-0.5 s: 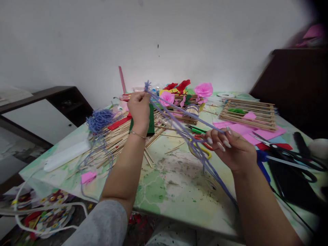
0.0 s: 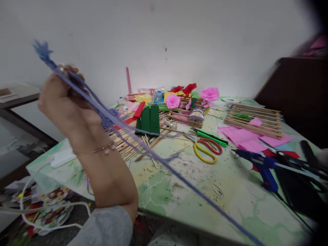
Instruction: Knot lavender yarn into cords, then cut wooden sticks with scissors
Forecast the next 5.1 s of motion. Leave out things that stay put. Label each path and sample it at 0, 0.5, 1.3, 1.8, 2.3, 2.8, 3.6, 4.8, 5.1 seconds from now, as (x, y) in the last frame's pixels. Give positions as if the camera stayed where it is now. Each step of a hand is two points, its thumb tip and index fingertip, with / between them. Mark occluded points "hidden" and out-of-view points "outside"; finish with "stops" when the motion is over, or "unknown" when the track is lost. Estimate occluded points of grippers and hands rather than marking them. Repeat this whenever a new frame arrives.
knotted lavender yarn strands: (128, 131) (217, 166) (200, 154) (183, 161) (183, 162) stops
left hand: (65, 70)/(72, 70) (223, 129)/(222, 137) (196, 130)/(194, 134) (182, 136)/(180, 138) (185, 139)/(183, 142) (185, 140)/(183, 143) stops

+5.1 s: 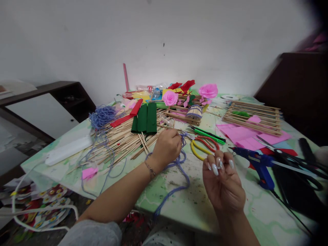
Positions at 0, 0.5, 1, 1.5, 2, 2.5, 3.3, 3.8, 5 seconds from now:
right hand: (220, 167)/(228, 163) (219, 167)/(228, 163) (220, 170)/(226, 162) (223, 173)/(229, 165) (213, 177)/(225, 167) (222, 168)/(227, 167) (215, 172)/(224, 167) (222, 179)/(228, 169) (208, 170)/(226, 170)

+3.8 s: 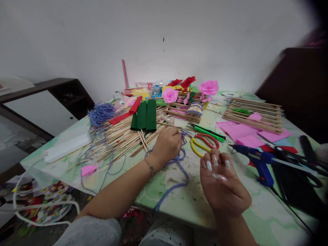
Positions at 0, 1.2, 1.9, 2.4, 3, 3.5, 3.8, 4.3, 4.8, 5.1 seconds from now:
right hand: (221, 177)/(227, 166) (208, 167)/(226, 167) (205, 168)/(224, 169) (204, 169)/(224, 169) (211, 162)/(220, 156) (200, 159)/(204, 154) (220, 147)/(219, 136) (214, 165)/(216, 142) (179, 147)/(183, 147) (191, 142)/(190, 150)

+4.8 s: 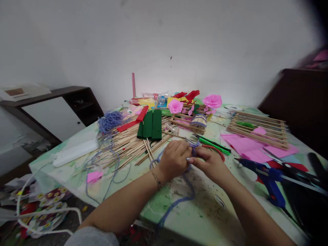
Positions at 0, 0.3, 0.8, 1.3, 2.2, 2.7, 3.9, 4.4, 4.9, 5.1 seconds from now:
knotted lavender yarn strands: (187, 174) (189, 169) (189, 167) (195, 165) (197, 167) (202, 171) stops
left hand: (191, 153)/(191, 152) (191, 151)/(191, 151) (194, 150)/(193, 152) (194, 153)/(195, 154) (196, 155)/(196, 157) (202, 160)/(204, 160) (199, 167)/(203, 166) (199, 165)/(201, 165) (206, 162)/(202, 166) (203, 159)/(201, 163)
right hand: (186, 158)/(189, 159) (198, 154)/(196, 162) (201, 160)/(195, 157) (203, 162)/(200, 154) (202, 161)/(199, 154) (200, 160)/(196, 158) (208, 157)/(199, 159) (202, 158)/(199, 153) (204, 154)/(202, 153) (204, 154)/(201, 153)

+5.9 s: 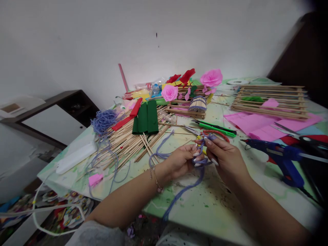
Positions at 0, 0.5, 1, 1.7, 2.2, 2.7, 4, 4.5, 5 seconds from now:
knotted lavender yarn strands: (202, 165) (201, 168) (202, 167) (203, 167) (222, 190) (203, 185) (202, 179) (199, 182) (200, 183)
left hand: (206, 151)/(197, 154) (210, 153)/(204, 162) (206, 151)/(199, 160) (207, 150)/(201, 159) outside outside (210, 138)/(212, 140) (198, 136)/(198, 142) (198, 138)/(199, 144)
right hand: (205, 140)/(202, 143) (204, 139)/(203, 139) (205, 138)/(204, 139) (207, 138)/(210, 141) (253, 125)/(256, 128) (211, 139)/(209, 139) (204, 145)/(200, 141) (198, 152)/(194, 138) (198, 154)/(195, 136)

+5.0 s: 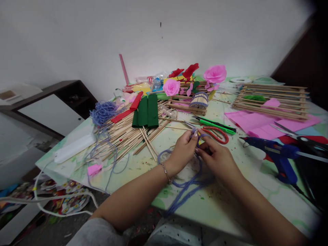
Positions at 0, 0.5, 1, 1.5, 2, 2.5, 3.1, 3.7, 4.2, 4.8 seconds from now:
knotted lavender yarn strands: (197, 176) (196, 177) (193, 178) (190, 177) (188, 178) (189, 175) (192, 170) (194, 169) stops
left hand: (198, 133)/(199, 139) (192, 131)/(196, 135) (192, 131)/(192, 139) (192, 128)/(191, 136) (189, 129)/(191, 131) (189, 128)/(193, 133) (191, 125)/(191, 135) (198, 127)/(198, 136) (206, 132)/(207, 141) (206, 136)/(205, 131)
right hand: (197, 149)/(195, 131) (194, 152)/(192, 136) (195, 155)/(191, 135) (195, 146)/(196, 151) (198, 149)/(203, 159) (197, 148)/(200, 159) (199, 146)/(200, 154) (212, 139)/(209, 140) (211, 148)/(205, 146) (203, 144)/(202, 147)

